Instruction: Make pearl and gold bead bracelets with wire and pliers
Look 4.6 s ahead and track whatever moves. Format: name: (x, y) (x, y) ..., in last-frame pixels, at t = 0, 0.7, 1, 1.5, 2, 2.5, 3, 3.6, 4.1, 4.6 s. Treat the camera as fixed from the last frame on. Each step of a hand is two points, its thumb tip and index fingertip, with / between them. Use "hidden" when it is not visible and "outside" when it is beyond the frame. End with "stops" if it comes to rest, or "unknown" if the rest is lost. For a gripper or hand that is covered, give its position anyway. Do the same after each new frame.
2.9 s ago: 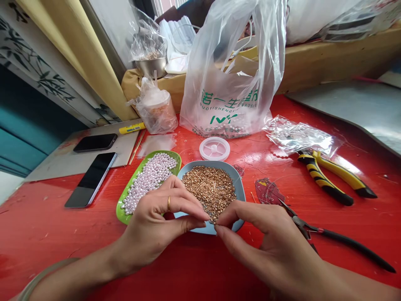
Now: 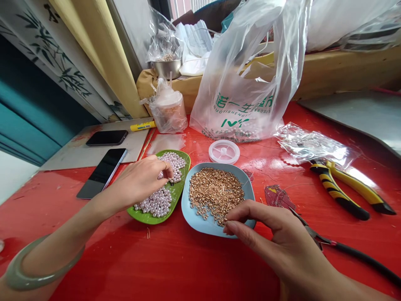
thin beaded wire bracelet: (225, 224) (240, 199) (239, 202) (240, 202) (237, 205) (238, 205) (237, 206) (236, 208) (234, 214) (231, 215)
left hand: (165, 176)/(169, 180) (208, 196)/(212, 198) (213, 196)/(213, 195) (208, 185)/(209, 187) (209, 181)/(210, 184) (209, 194)/(213, 195) (211, 189)/(210, 192) (213, 184)/(207, 188) (212, 180)/(205, 185) (215, 183)/(208, 187)
right hand: (227, 221)/(226, 233) (238, 198)/(239, 206) (236, 200)/(237, 207) (237, 201)/(239, 208) (235, 204)/(238, 212) (236, 204)/(238, 213) (236, 206)/(237, 215) (234, 208)/(237, 218) (233, 213)/(234, 226) (233, 215)/(234, 229)

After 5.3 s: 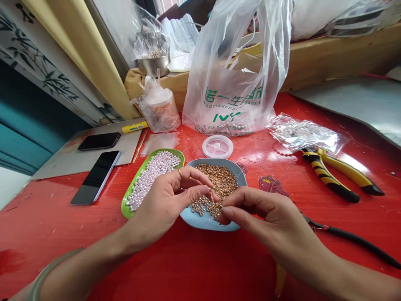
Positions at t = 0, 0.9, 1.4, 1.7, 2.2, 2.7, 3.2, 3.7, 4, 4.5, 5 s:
left hand: (211, 185)/(211, 186) (231, 216)/(225, 215) (228, 215)/(224, 217) (229, 217)/(226, 216) (230, 214)/(230, 220) (226, 216)/(230, 226) (226, 213)/(229, 222) (225, 215)/(224, 226) (226, 215)/(224, 226) (226, 214)/(225, 223) (222, 217)/(222, 219)
right hand: (222, 207)/(222, 220) (227, 208)/(230, 217) (231, 201)/(230, 206) (230, 203)/(229, 211) (235, 201)/(230, 211) (229, 209)/(212, 209) (237, 207)/(220, 205) (246, 212)/(222, 205) (252, 217)/(226, 217) (249, 218)/(230, 224) (249, 224)/(233, 230)

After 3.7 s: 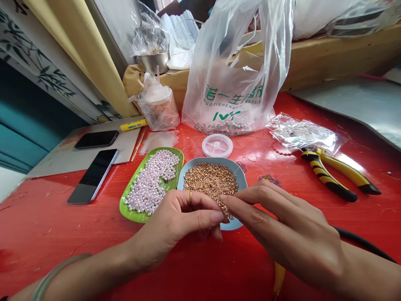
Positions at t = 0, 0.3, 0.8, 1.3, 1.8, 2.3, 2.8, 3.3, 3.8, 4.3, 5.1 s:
thin beaded wire bracelet: (226, 215) (225, 215) (225, 215) (223, 214) (223, 217) (223, 218) (221, 219) (220, 220) (219, 222) (221, 227) (221, 228)
left hand: (225, 213)/(224, 225) (226, 214)/(225, 225) (227, 213)/(225, 222) (222, 216)/(222, 218) (220, 221)/(222, 223) (219, 220)/(220, 224) (215, 219)/(221, 224) (213, 216)/(214, 231) (209, 216)/(214, 233) (211, 221)/(219, 240) (210, 222)/(221, 241)
right hand: (246, 211)/(222, 204) (253, 216)/(227, 216) (250, 217)/(230, 223) (250, 223)/(233, 229) (254, 231)/(228, 233) (255, 232)/(230, 233) (248, 235)/(234, 240) (234, 218)/(230, 230) (236, 220)/(231, 235) (242, 220)/(228, 231) (235, 224)/(224, 234)

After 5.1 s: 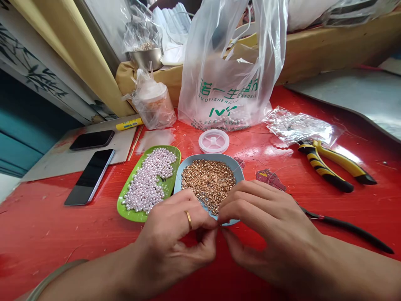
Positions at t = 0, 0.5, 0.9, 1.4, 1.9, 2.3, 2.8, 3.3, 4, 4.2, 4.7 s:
thin beaded wire bracelet: (218, 223) (219, 219) (217, 219) (217, 212) (216, 212) (216, 214) (217, 214) (218, 217) (213, 213) (213, 213) (210, 214)
left hand: (208, 218)/(218, 236) (209, 216)/(220, 214) (209, 217)/(222, 219) (207, 209)/(215, 217) (206, 211)/(215, 223) (208, 215)/(217, 223) (210, 215)/(214, 220) (213, 220)/(217, 224) (211, 213)/(212, 218) (210, 212)/(210, 218) (211, 210)/(208, 214)
right hand: (232, 219)/(221, 230) (239, 211)/(226, 223) (229, 212)/(221, 222) (224, 214)/(215, 218) (224, 209)/(218, 222) (221, 204)/(217, 214) (229, 206)/(224, 218) (234, 210)/(230, 227) (227, 199)/(224, 209) (236, 175)/(234, 186) (301, 186)/(328, 198)

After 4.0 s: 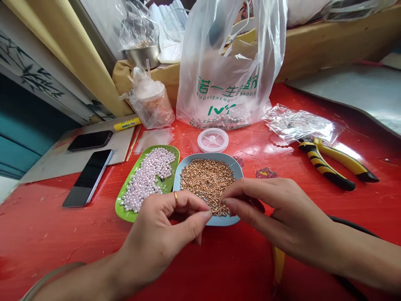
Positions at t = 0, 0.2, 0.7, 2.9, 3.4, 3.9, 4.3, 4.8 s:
black-handled needle-nose pliers: (336, 220) (336, 220) (336, 220) hidden hidden hidden (278, 179) (291, 186)
thin beaded wire bracelet: (212, 213) (211, 213) (209, 215) (207, 213) (207, 216) (208, 217) (205, 237) (211, 234)
left hand: (210, 214)/(211, 219) (209, 213)/(209, 219) (210, 210)/(207, 215) (203, 213)/(206, 214) (202, 216)/(206, 216) (202, 215)/(203, 218) (202, 216)/(204, 220) (206, 222)/(213, 225)
right hand: (226, 200)/(224, 209) (235, 174)/(234, 186) (302, 184)/(330, 196) unknown

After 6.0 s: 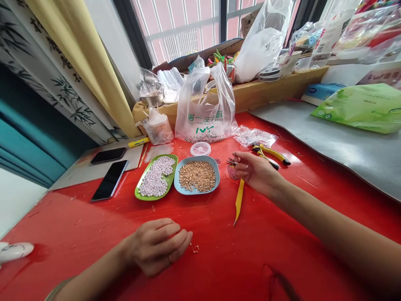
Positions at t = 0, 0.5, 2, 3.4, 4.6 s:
thin beaded wire bracelet: (194, 247) (181, 243) (171, 284) stops
length of thin beading wire: (234, 164) hidden (220, 170) (218, 175) (226, 153)
left hand: (177, 233)/(194, 242) (161, 235)/(176, 230) (223, 168)/(223, 169) (214, 175)/(214, 176) (199, 167)/(200, 163)

